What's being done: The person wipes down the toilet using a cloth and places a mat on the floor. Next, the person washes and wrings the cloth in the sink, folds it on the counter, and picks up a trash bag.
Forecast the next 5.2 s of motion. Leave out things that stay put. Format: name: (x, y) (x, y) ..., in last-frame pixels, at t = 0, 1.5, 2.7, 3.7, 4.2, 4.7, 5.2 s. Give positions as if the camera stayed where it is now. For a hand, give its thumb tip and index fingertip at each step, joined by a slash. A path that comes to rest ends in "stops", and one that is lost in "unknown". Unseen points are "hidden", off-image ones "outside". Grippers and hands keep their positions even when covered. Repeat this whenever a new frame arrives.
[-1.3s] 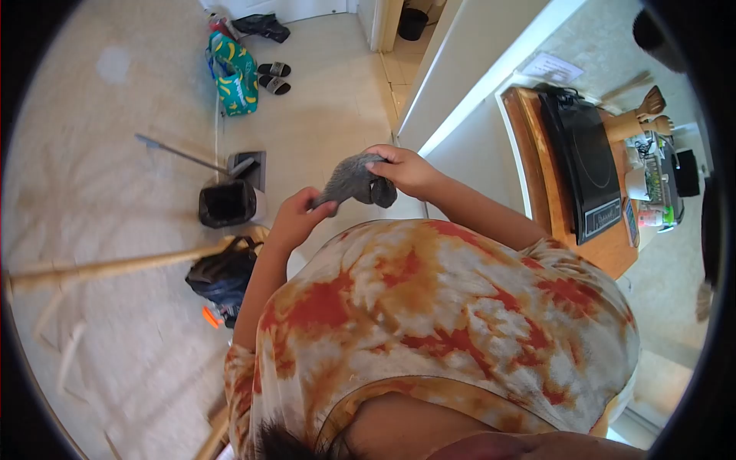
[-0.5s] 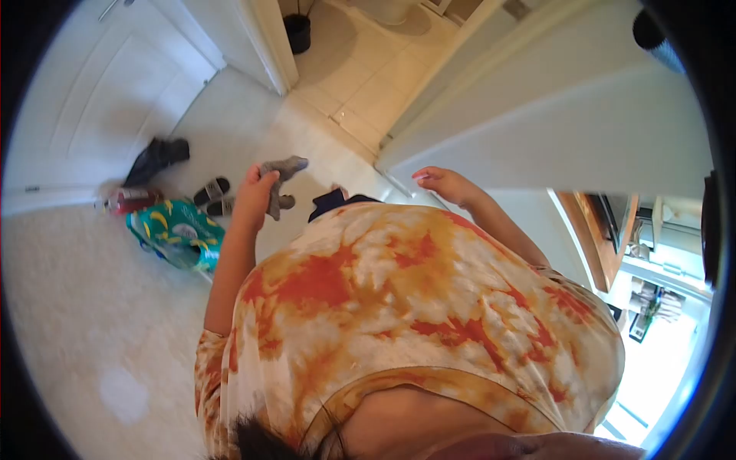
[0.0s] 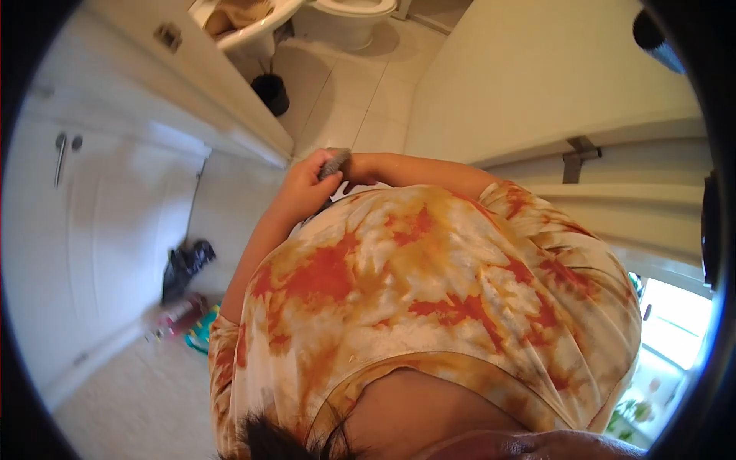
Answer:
gray cleaning cloth: (335, 166) outside hidden outside outside outside outside
left hand: (335, 168)/(336, 158) outside unknown
right hand: (316, 176)/(314, 179) outside unknown

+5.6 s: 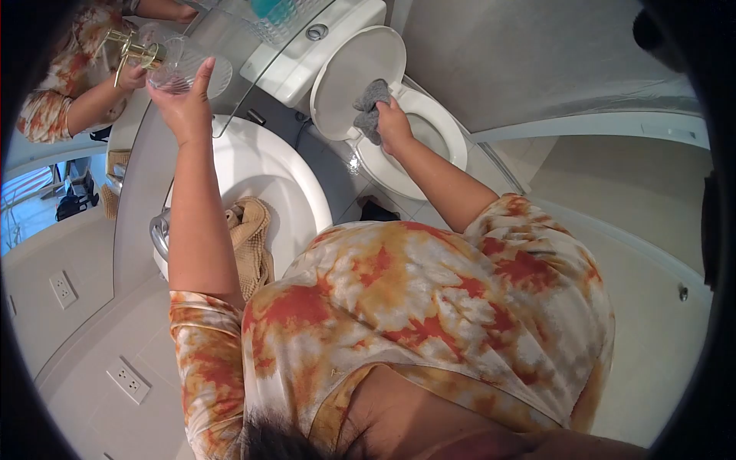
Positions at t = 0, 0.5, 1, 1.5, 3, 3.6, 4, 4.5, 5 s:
gray cleaning cloth: (370, 109) (338, 85) (378, 96) (391, 58) (392, 116) (404, 105) (436, 101) (467, 165) (408, 193)
left hand: (208, 59)/(157, 68) (304, 136)/(313, 124) (306, 141)/(312, 131) (308, 142)/(316, 133) (312, 143)/(315, 137) (311, 145)/(314, 139) (314, 144)/(319, 140) stops
right hand: (377, 99)/(380, 90) (327, 104)/(328, 82) (379, 84)/(380, 87) (392, 52)/(392, 52) (376, 114)/(386, 114) (389, 106)/(396, 112) (426, 106)/(436, 108) (457, 157)/(462, 168) (414, 182)/(406, 195)

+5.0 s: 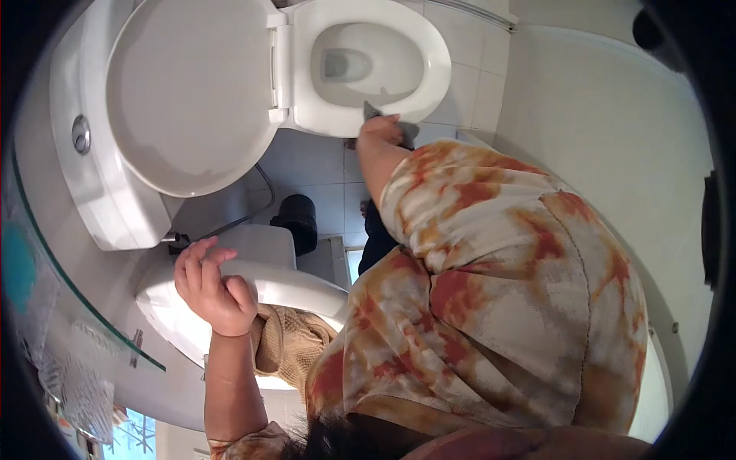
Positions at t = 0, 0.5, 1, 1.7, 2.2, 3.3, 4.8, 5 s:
gray cleaning cloth: (391, 124) (298, 110) (421, 87) (265, 57) (154, 68) (148, 134) (116, 51) outside
white toilet seat: (369, 64) (369, 64) (369, 64) (290, 111) (210, 85) (207, 78) (199, 88) (202, 82)
left hand: (230, 271)/(227, 252) (229, 274)/(226, 256) (228, 275)/(224, 256) (222, 285)/(219, 272) stops
right hand: (389, 109)/(391, 127) (311, 126)/(315, 97) (428, 88)/(418, 81) (306, 11)/(286, 5) (154, 122)/(168, 53) (149, 129)/(131, 104) (138, 35)/(115, 37) outside

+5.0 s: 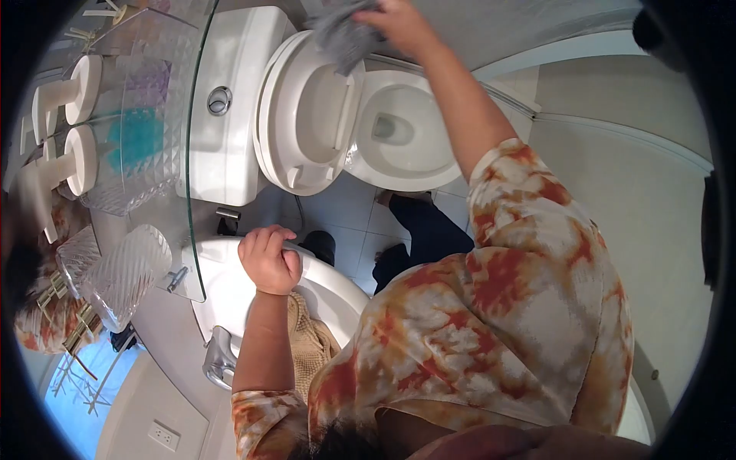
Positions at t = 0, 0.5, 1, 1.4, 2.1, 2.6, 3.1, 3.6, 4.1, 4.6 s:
gray cleaning cloth: (345, 34) (394, 31) (279, 82) (368, 71) (309, 66) (342, 49) (354, 52) (358, 77) (358, 103) (342, 164)
right hand: (359, 24)/(356, 17) (383, 24)/(393, 26) (265, 70)/(288, 63) (360, 45)/(362, 49) (298, 74)/(313, 57) (324, 52)/(335, 40) (344, 51)/(339, 53) (355, 76)/(360, 71) (359, 96)/(355, 93) (338, 158)/(343, 154)

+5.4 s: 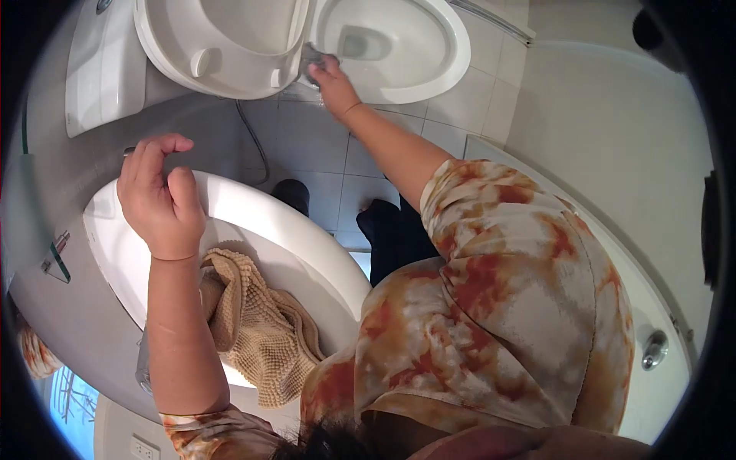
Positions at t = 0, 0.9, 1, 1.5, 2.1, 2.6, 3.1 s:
gray cleaning cloth: (314, 64) (323, 59) (324, 56) (373, 95) (459, 51) (460, 57) outside
left hand: (173, 166)/(180, 145) (175, 166)/(183, 143) (177, 167)/(184, 143) (176, 169)/(183, 143) (184, 166)/(189, 144) (190, 164)/(192, 146) (195, 157)/(195, 145)
right hand: (297, 70)/(299, 63) (291, 84)/(300, 56) (287, 80)/(297, 53) (380, 104)/(364, 89) (473, 69)/(458, 56) (445, 58)/(470, 44) outside

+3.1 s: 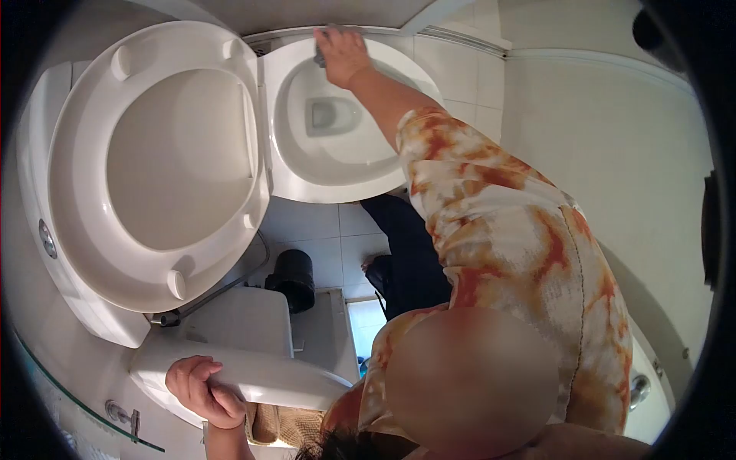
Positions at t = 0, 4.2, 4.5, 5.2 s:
gray cleaning cloth: (328, 43) hidden hidden (277, 375)

